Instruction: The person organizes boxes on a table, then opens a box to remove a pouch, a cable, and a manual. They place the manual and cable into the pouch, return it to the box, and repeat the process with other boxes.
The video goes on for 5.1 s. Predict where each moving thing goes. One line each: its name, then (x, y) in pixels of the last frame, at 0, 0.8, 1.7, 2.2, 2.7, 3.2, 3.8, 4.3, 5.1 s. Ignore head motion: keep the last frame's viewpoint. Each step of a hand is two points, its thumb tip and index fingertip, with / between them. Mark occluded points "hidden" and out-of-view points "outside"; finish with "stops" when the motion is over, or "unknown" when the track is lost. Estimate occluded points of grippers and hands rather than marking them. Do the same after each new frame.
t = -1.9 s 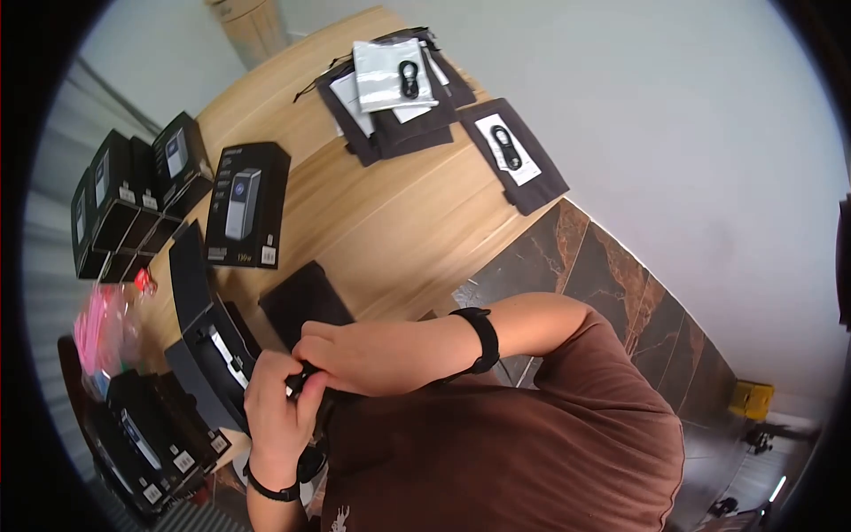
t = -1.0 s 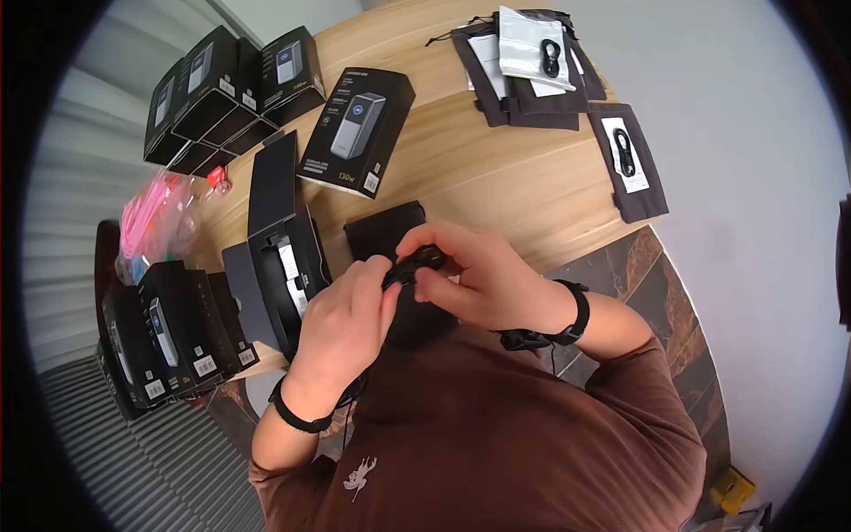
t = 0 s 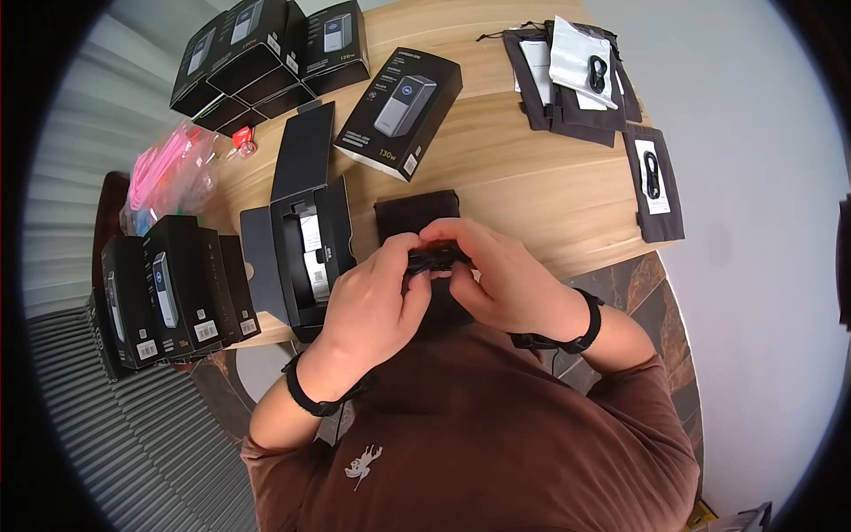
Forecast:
coiled black cable: (433, 258) (439, 248) (596, 186) stops
dark gray drawstring pouch: (423, 239) (423, 239) (574, 207) (575, 201) (574, 186) stops
white printed paper manual: (314, 255) (314, 255) (314, 255) (314, 255) (314, 255) (314, 271) (308, 286) (295, 319) (432, 303)
left hand: (419, 274)/(415, 242) (441, 387)/(458, 353) (459, 361)/(480, 336) (319, 321)/(320, 316) (315, 310)/(285, 286) (307, 317)/(284, 291) (306, 317)/(279, 285) (276, 332)/(255, 318) (367, 294)/(367, 288)
right hand: (458, 271)/(432, 236) (444, 260)/(436, 243) (594, 193)/(599, 177) (600, 190)/(608, 184) (331, 288)/(303, 264) (323, 260)/(310, 238) (309, 279)/(297, 273) (281, 341)/(266, 305) (514, 303)/(502, 299)

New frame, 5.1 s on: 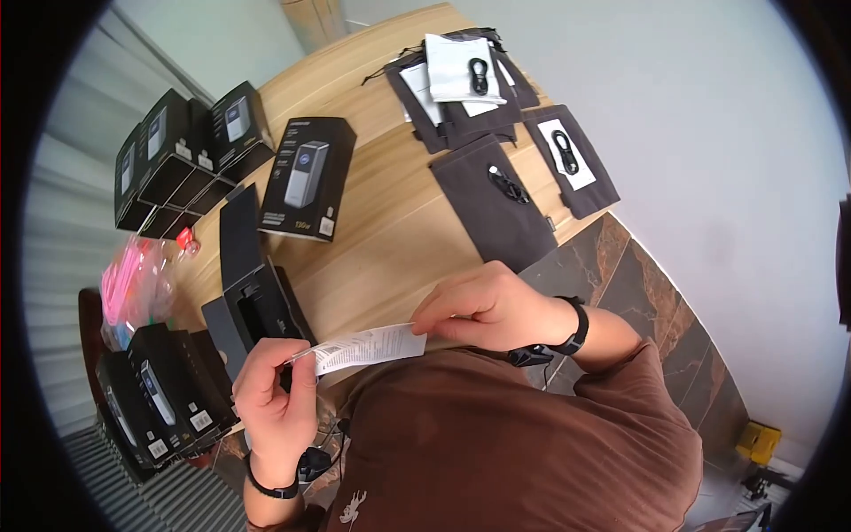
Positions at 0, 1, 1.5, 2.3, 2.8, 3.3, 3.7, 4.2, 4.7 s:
coiled black cable: (508, 185) (503, 200) (494, 197) (556, 150) stops
dark gray drawstring pouch: (492, 206) (492, 206) (493, 206) (552, 163) stops
white printed paper manual: (368, 348) (485, 212) (486, 215) (538, 168) stops
black flip-lid box with smiley drawing: (262, 317) (262, 317) (262, 317) (262, 317) (262, 317) (262, 317) (262, 317) (269, 332) (271, 332)
left hand: (307, 356)/(304, 352) (465, 174)/(465, 151) (478, 273)/(483, 224) (498, 307)/(512, 251) (315, 408)/(309, 419) (256, 413)/(254, 417) (287, 415)/(229, 401) (284, 387)/(230, 362) (295, 384)/(257, 359)
right hand: (437, 328)/(422, 329) (504, 212)/(514, 189) (501, 204)/(515, 174) (560, 163)/(565, 132) (591, 152)/(600, 152) (361, 295)/(355, 293) (298, 318)/(299, 294) (261, 279)/(260, 229) (249, 281)/(240, 271)

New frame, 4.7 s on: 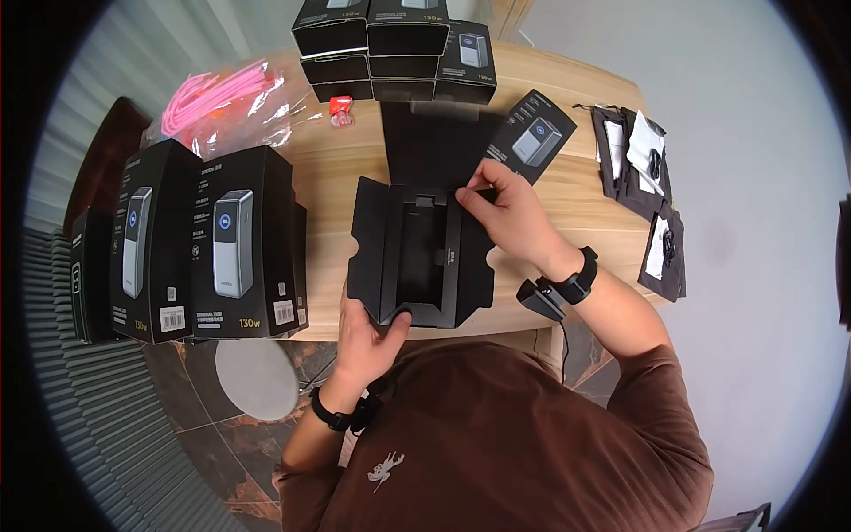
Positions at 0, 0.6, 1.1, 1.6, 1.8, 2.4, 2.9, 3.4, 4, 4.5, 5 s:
black flip-lid box with smiley drawing: (422, 255) (432, 259) (426, 257) (433, 262) (430, 262) (436, 256) (433, 252) (435, 253) (429, 249) (424, 254) (440, 279)
left hand: (401, 320)/(368, 273) (401, 316)/(407, 289) (400, 314)/(394, 273) (400, 318)/(426, 303) (389, 320)/(391, 283) (423, 334)/(418, 303) (423, 332)/(416, 305) (422, 329)/(414, 304) (410, 323)/(403, 297) (438, 336)/(402, 305) (440, 340)/(421, 313)
right hand: (461, 195)/(456, 180) (474, 172)/(477, 156) (450, 210)/(487, 149) (465, 233)/(462, 195) (449, 313)/(439, 288) (449, 336)/(439, 298) (451, 332)/(444, 298) (453, 327)/(444, 294) (459, 344)/(447, 313) (456, 338)/(439, 328) (536, 300)/(536, 309)

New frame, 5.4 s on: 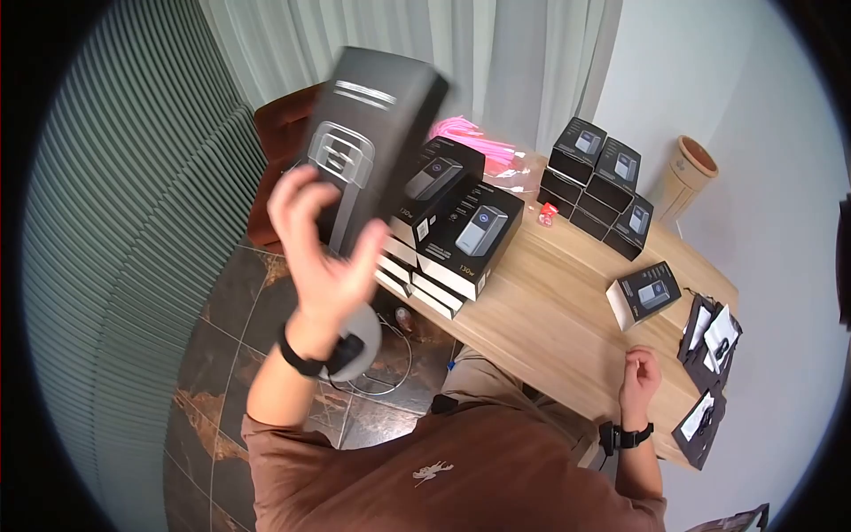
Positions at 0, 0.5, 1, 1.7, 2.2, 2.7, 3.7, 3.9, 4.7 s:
black flip-lid box with smiley drawing: (356, 149) (355, 151) (372, 161) stops
black 130W power bank box sleeve: (645, 294) (645, 294) (645, 294) (634, 293) (620, 275) (486, 221) stops
black 130W power bank box sleeve: (634, 221) (634, 221) (634, 221) (634, 221) (634, 221) (635, 220) (636, 220) (632, 220) (620, 277)
left hand: (378, 225)/(332, 189) (356, 188)/(337, 162) (352, 182)/(348, 166) (494, 359)/(493, 360) (519, 355)/(521, 357) (520, 350)/(521, 349) (517, 345)/(526, 348) (524, 351)/(530, 348) (531, 347)/(539, 341)
right hand: (630, 359)/(629, 361) (623, 339)/(622, 339) (642, 322)/(639, 319) (671, 296)/(669, 304) (666, 241)/(659, 249) (531, 175)/(530, 186) (631, 229)/(656, 233) (639, 212)/(658, 207) (637, 248)/(647, 248)

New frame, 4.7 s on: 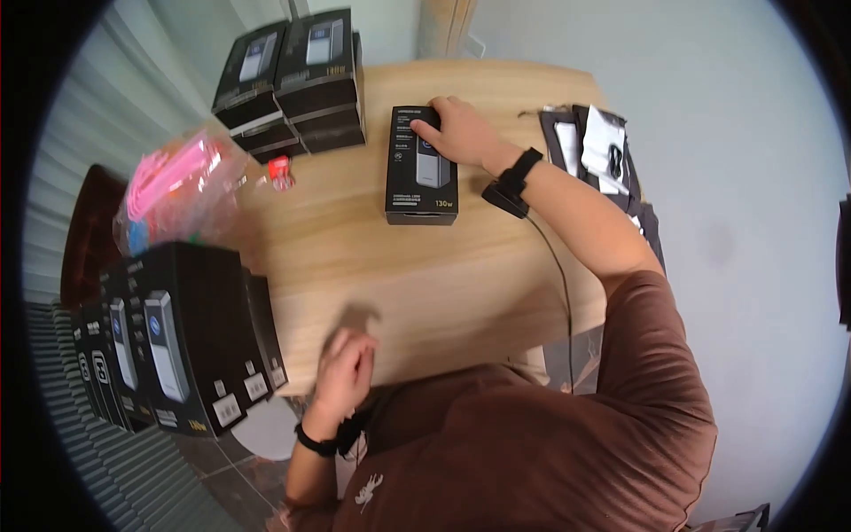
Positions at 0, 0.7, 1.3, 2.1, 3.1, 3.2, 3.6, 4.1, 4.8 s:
black 130W power bank box sleeve: (423, 162) (412, 235) (461, 159) stops
black flip-lid box with smiley drawing: (422, 215) (372, 289) (368, 311) (394, 309) (387, 308) (384, 309) (374, 321) (385, 315) (384, 306)
dark gray drawstring pouch: hidden hidden hidden hidden hidden hidden (346, 345) (346, 345) (367, 349)
left hand: (372, 353)/(373, 345) (402, 309)/(336, 251) (386, 376)/(314, 344) (393, 381)/(364, 343) (388, 336)/(342, 284) (370, 339)/(333, 291) (323, 344)/(305, 310) (374, 353)/(356, 331) (392, 384)/(350, 322)
right hand: (415, 123)/(433, 107) (446, 190)/(448, 195) (485, 116)/(480, 119) (445, 332)/(427, 293) (380, 228)/(375, 214) (390, 237)/(385, 205) (394, 353)/(388, 345) (436, 340)/(435, 325) (399, 317)/(385, 304)

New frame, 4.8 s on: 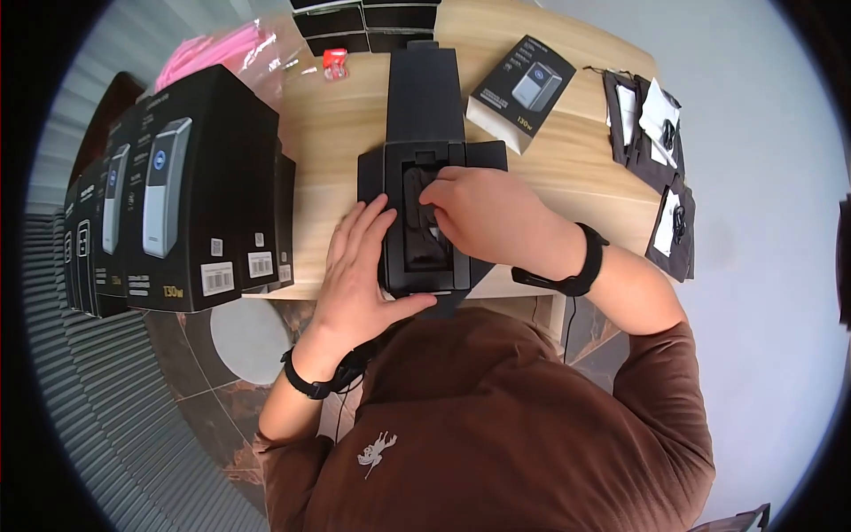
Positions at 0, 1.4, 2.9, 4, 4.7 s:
dark gray drawstring pouch: (424, 219) (637, 267) (606, 288) (636, 191) (588, 235)
white translucent plastic wrapper: hidden hidden hidden (658, 231) (636, 252)
left hand: (419, 297)/(390, 211) (532, 287)/(534, 230) (575, 252)/(561, 250) (606, 207)/(617, 193) (625, 295)/(621, 247)
right hand: (448, 215)/(434, 199) (644, 256)/(620, 204) (609, 301)/(588, 280) (681, 228)/(676, 214) (660, 251)/(660, 236)

